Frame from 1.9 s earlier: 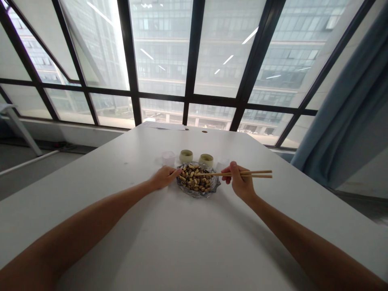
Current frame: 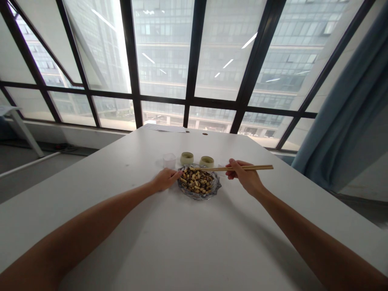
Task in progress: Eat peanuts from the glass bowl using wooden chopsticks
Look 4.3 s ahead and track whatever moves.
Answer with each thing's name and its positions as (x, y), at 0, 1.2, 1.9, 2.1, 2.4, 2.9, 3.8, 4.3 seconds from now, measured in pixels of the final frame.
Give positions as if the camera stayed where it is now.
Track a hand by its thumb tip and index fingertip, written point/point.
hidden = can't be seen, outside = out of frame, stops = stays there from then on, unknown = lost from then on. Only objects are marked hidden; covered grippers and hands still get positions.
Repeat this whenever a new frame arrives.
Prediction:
pair of wooden chopsticks: (236, 169) (232, 174) (233, 178) (231, 179) (233, 180) (230, 185) (233, 178) (233, 178)
left hand: (182, 172)/(171, 180) (181, 176)/(171, 180) (173, 164)/(168, 163) (171, 164)/(163, 151) (171, 165)/(163, 152) (168, 165)/(168, 153) (170, 164)/(163, 153) (176, 158)/(171, 143)
right hand: (228, 159)/(226, 168) (234, 164)/(226, 173) (236, 169)/(227, 176) (232, 170)/(224, 177) (233, 169)/(225, 177) (227, 178)/(222, 185) (236, 169)/(227, 177) (237, 167)/(227, 176)

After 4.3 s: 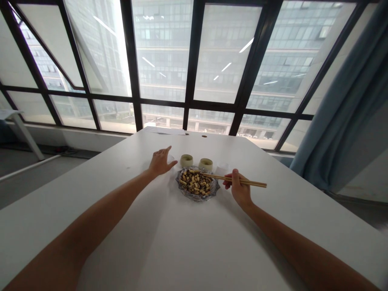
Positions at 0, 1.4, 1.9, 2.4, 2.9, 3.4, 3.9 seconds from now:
pair of wooden chopsticks: (232, 179) (228, 170) (230, 160) (228, 174) (234, 178) stops
left hand: (176, 161)/(171, 146) (186, 165)/(190, 156) (188, 165)/(187, 157) (182, 158)/(180, 157) (182, 174)/(170, 182) stops
right hand: (235, 169)/(226, 177) (228, 161)/(219, 167) (227, 150)/(220, 160) (223, 161)/(222, 177) (234, 168)/(223, 178) (231, 166)/(224, 178) (225, 168)/(221, 179)

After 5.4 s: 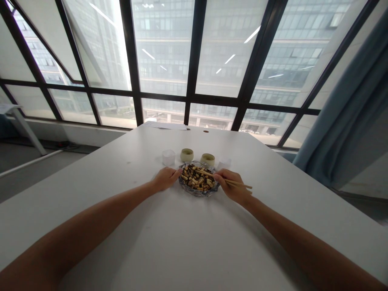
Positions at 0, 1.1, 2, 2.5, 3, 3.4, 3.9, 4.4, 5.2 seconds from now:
pair of wooden chopsticks: (223, 180) (230, 175) (231, 176) (232, 177) stops
left hand: (183, 169)/(172, 182) (183, 170)/(171, 180) (176, 163)/(164, 147) (171, 162)/(164, 150) (168, 161)/(168, 149) (170, 161)/(166, 148) (172, 161)/(165, 150) (170, 158)/(162, 147) (189, 160)/(190, 146)
right hand: (214, 174)/(214, 180) (234, 165)/(224, 174) (237, 167)/(226, 174) (238, 167)/(227, 174) (236, 168)/(225, 176) (237, 168)/(226, 176) stops

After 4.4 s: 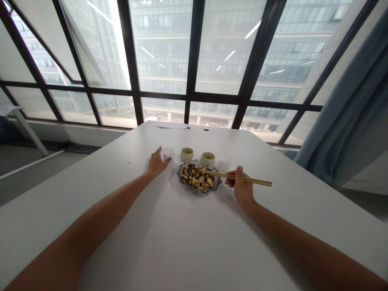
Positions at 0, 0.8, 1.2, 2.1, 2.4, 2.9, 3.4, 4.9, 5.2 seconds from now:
pair of wooden chopsticks: (235, 177) (234, 177) (235, 172) (244, 159) (233, 167) (230, 169) (223, 173) (225, 173) (228, 167)
left hand: (170, 158)/(162, 146) (189, 159)/(190, 145) (187, 160)/(191, 146) (188, 157)/(188, 146) (180, 153)/(177, 157) (184, 165)/(174, 172) (184, 167)/(174, 175) (182, 167)/(173, 177) (176, 160)/(171, 163)
right hand: (239, 166)/(227, 175) (239, 166)/(227, 174) (239, 162)/(226, 169) (239, 146)/(232, 165) (225, 155)/(224, 171) (224, 160)/(218, 169) (212, 168)/(214, 177) (213, 169)/(216, 177) (226, 157)/(221, 167)

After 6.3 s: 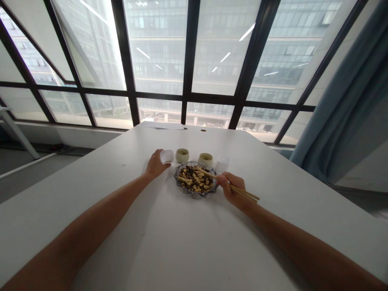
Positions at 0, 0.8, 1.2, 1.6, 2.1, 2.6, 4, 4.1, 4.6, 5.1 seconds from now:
pair of wooden chopsticks: (226, 183) (229, 179) (227, 175) (227, 174) (227, 176) (228, 175) (238, 160) (237, 164) (229, 167) (223, 171)
left hand: (169, 164)/(164, 152) (171, 161)/(162, 154) (171, 162)/(162, 157) (169, 162)/(161, 156) (169, 160)/(159, 149) (186, 160)/(186, 147) (185, 159)/(185, 149) (185, 156)/(184, 152) (182, 166)/(173, 173) (182, 167)/(172, 175)
right hand: (220, 176)/(218, 184) (226, 169)/(219, 178) (233, 164)/(223, 173) (233, 163)/(224, 173) (231, 165)/(222, 174) (231, 164)/(222, 175) (232, 144)/(230, 164) (230, 148)/(230, 168) (224, 157)/(220, 168) (213, 165)/(214, 175)

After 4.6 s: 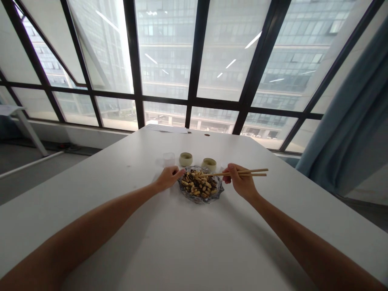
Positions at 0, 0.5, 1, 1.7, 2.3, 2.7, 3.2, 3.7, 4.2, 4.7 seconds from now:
pair of wooden chopsticks: (233, 173) (226, 177) (230, 176) (231, 177) (232, 174) (227, 176) (222, 185) stops
right hand: (229, 163)/(224, 174) (217, 170)/(217, 181) (220, 168)/(221, 178) (221, 168)/(222, 180) (222, 167)/(223, 177) (218, 170)/(219, 178) (210, 182)/(211, 185) (210, 179)/(211, 184) stops

